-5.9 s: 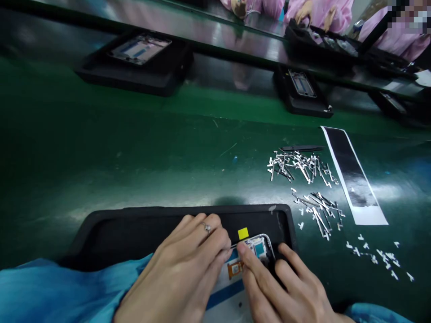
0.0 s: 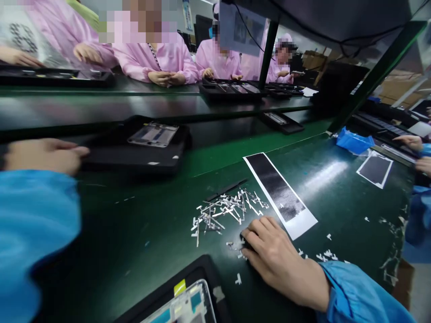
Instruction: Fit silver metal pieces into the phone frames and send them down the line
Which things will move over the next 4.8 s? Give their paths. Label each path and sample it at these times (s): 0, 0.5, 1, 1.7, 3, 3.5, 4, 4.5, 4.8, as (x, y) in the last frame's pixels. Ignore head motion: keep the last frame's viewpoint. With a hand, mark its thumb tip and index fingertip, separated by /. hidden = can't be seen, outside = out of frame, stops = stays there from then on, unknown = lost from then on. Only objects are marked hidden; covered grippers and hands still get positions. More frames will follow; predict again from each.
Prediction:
thin silver metal strip: hidden hidden (259, 254) (267, 254) outside hidden outside outside outside
right hand: (248, 246)/(248, 252) (251, 241)/(249, 255) (261, 249)/(260, 244) (275, 252)/(273, 255) (339, 258)/(335, 272) unknown

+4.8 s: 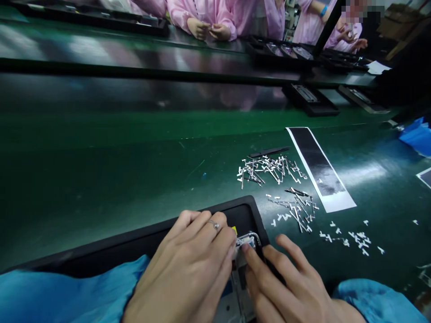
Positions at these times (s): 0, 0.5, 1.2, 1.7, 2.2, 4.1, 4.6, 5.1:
left hand: (232, 251)/(231, 250) (228, 237)/(233, 252) (216, 242)/(231, 244) (228, 248)/(241, 237) unknown
right hand: (263, 289)/(249, 286) (263, 294)/(244, 281) (264, 286)/(241, 278) (250, 277)/(235, 274) (253, 275)/(238, 275) (229, 275)/(223, 283) (227, 282)/(223, 285) (220, 290)/(214, 287)

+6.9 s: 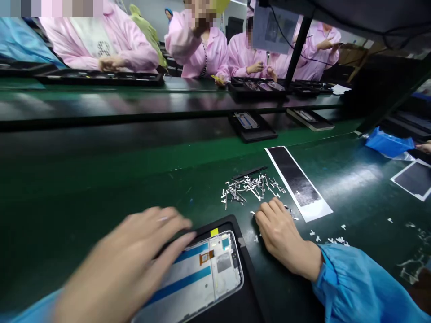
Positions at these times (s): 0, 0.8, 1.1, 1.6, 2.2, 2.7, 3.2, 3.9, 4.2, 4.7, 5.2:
thin silver metal strip: hidden (241, 218) (239, 235) (241, 262) (211, 246) (211, 236) (213, 244) (209, 234) (213, 234) hidden hidden
left hand: (204, 221)/(200, 220) (234, 221)/(224, 239) (235, 238)/(233, 246) (229, 259)/(233, 279) (200, 245)/(202, 265) (200, 243)/(207, 249) (206, 250)/(207, 269) (199, 233)/(201, 252) (203, 232)/(205, 250) stops
right hand: (264, 221)/(258, 231) (249, 216)/(245, 219) (246, 229)/(247, 245) (252, 261)/(251, 275) (332, 242)/(333, 245) (274, 248)/(258, 239) (217, 241)/(217, 258) (230, 253)/(222, 254) (226, 259)/(218, 263) (223, 261)/(219, 269) (221, 259)/(215, 262)

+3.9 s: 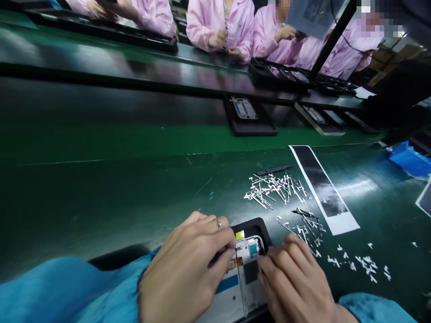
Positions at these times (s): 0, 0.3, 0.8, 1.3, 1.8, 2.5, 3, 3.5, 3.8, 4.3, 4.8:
left hand: (232, 239)/(232, 260) (236, 237)/(235, 257) (235, 238)/(233, 258) (234, 235)/(237, 258) (230, 236)/(235, 256) (231, 240)/(237, 257) (229, 238)/(237, 256) (230, 238)/(238, 254) (229, 246)/(244, 244) (224, 254)/(239, 243) (226, 250)/(237, 241)
right hand: (272, 270)/(258, 267) (268, 277)/(251, 275) (267, 281)/(250, 281) (264, 278)/(247, 273) (263, 278)/(245, 272) (263, 275)/(247, 270) (261, 273)/(246, 270) (258, 276)/(242, 269) (262, 275)/(246, 271) (258, 278)/(244, 272) (262, 286)/(241, 265)

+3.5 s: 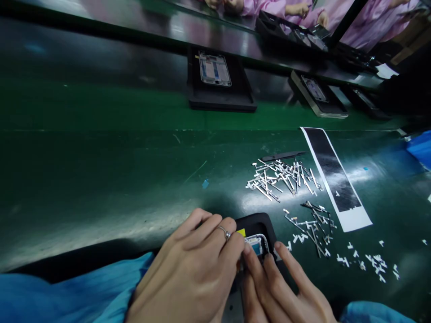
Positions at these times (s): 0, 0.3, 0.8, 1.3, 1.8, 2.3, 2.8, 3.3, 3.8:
left hand: (230, 248)/(239, 261) (228, 256)/(246, 246) (221, 273)/(240, 245) (224, 262)/(238, 242) (201, 250)/(220, 251) (213, 241)/(219, 236) (211, 236)/(221, 231) (204, 238)/(219, 235) (204, 239)/(212, 238)
right hand: (266, 298)/(243, 277) (271, 296)/(249, 279) (265, 298)/(246, 282) (271, 308)/(243, 274) (262, 303)/(238, 272) (264, 310)/(244, 278) (251, 306)/(235, 273) (243, 304)/(228, 271) (245, 299)/(222, 274)

